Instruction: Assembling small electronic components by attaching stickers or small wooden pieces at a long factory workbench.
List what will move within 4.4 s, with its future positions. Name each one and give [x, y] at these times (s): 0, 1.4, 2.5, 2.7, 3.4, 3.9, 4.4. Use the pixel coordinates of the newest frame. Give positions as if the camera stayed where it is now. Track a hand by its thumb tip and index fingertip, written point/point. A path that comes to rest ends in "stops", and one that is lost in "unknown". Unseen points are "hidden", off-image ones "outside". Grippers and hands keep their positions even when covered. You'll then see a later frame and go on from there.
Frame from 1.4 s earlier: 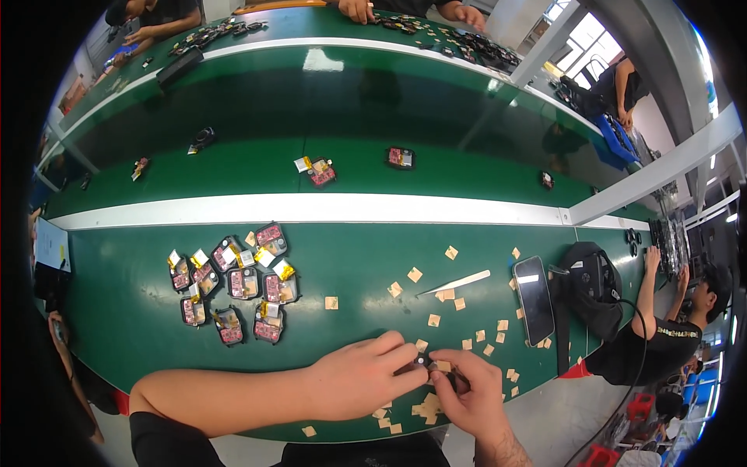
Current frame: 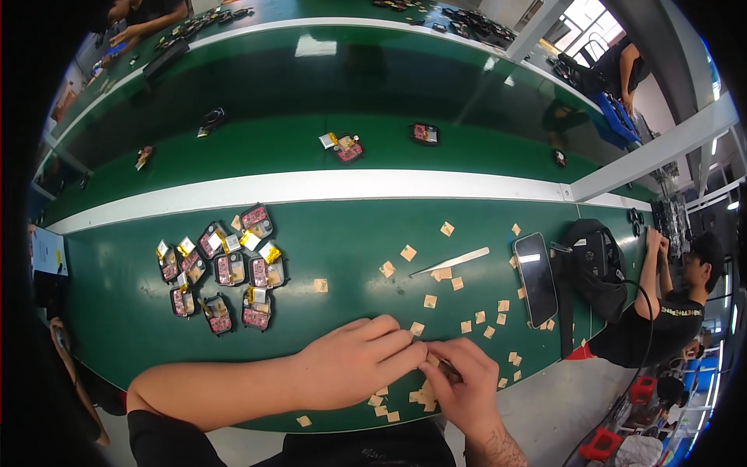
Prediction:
black watch module with pink circuit board: [439, 364] [428, 361] [377, 134] stops
black watch module with pink circuit board: [348, 148] [348, 148] [438, 185] [416, 349] [411, 353] [422, 352] [412, 361]
left hand: [395, 376]/[416, 350] [404, 352]/[417, 335] [416, 201]/[439, 164] [393, 358]/[439, 322] [392, 370]/[430, 328] [389, 370]/[423, 331] [382, 372]/[402, 360]
right hand: [423, 363]/[426, 344] [423, 358]/[431, 339] [445, 352]/[448, 347] [449, 358]/[450, 350] [435, 370]/[431, 363] [430, 357]/[438, 340] [422, 364]/[423, 349]

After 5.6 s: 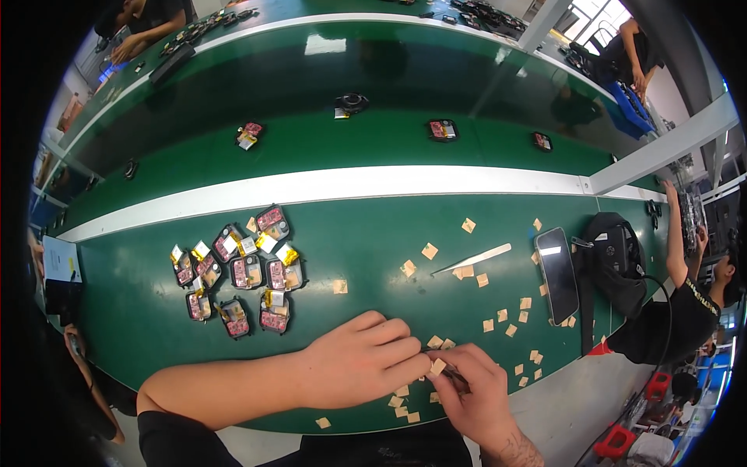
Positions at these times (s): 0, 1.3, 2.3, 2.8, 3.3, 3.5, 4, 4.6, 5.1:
black watch module with pink circuit board: [441, 370] [431, 365] [494, 219] [506, 127] stops
black watch module with pink circuit board: [350, 104] [350, 104] [350, 104] [350, 104] [376, 111] [367, 135] [388, 314] [441, 336] [440, 334]
small tan square sticker: [438, 367] [469, 363] [466, 334] [464, 319] hidden hidden hidden hidden [450, 347]
left hand: [406, 382]/[408, 364] [399, 380]/[421, 369] [448, 204]/[450, 189] [399, 109]/[413, 84] [407, 116]/[419, 104] [418, 138]/[436, 124] [418, 352]/[427, 333] [413, 360]/[440, 333] [414, 363]/[437, 334]
right hand: [431, 376]/[430, 353] [461, 357]/[460, 342] [463, 336]/[492, 295] [470, 337]/[477, 316] [459, 346]/[460, 340] [465, 342]/[467, 333] [460, 350]/[461, 332] [450, 359]/[448, 350] [449, 352]/[457, 329]

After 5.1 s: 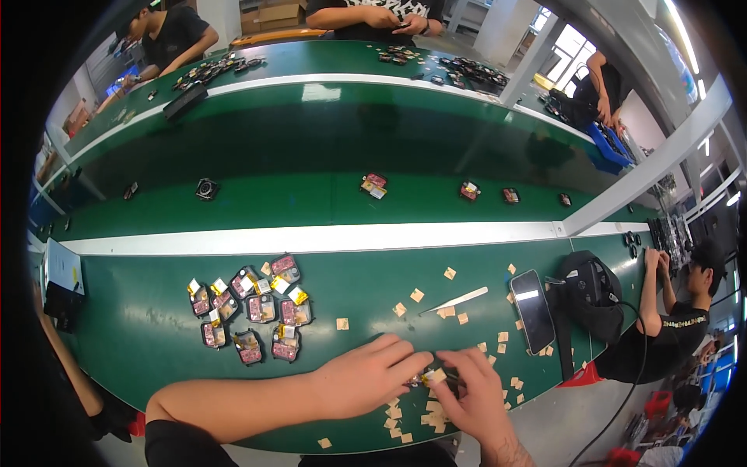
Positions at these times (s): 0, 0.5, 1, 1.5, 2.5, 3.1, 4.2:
small tan square sticker: [438, 376] [434, 381] [434, 392] [430, 387] [428, 382] hidden [424, 377]
left hand: [406, 391]/[426, 364] [391, 390]/[412, 378] [391, 392]/[409, 378] [396, 390]/[421, 374] [414, 388]/[415, 376] [402, 385]/[412, 371] [412, 393]/[419, 370]
right hand: [436, 381]/[443, 361] [440, 384]/[433, 366] [434, 386]/[427, 365] stops

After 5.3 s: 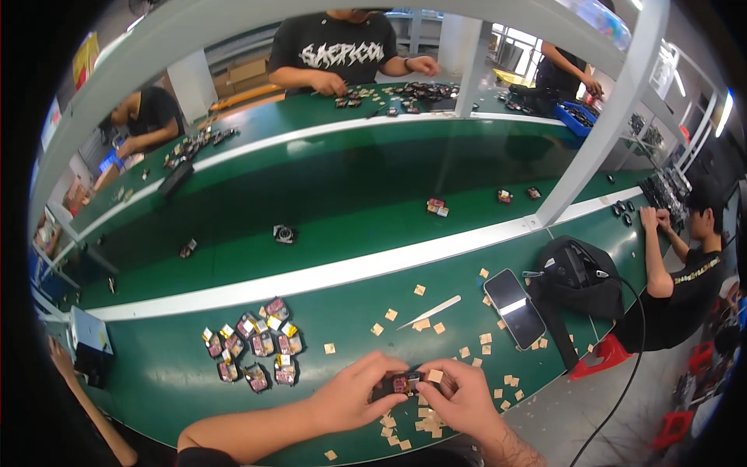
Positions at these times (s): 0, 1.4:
black watch module with pink circuit board: [404, 383] [421, 212]
black watch module with pink circuit board: [437, 207] [426, 345]
left hand: [404, 398]/[406, 376] [426, 354]/[442, 332]
right hand: [417, 389]/[419, 371] [455, 383]/[453, 376]

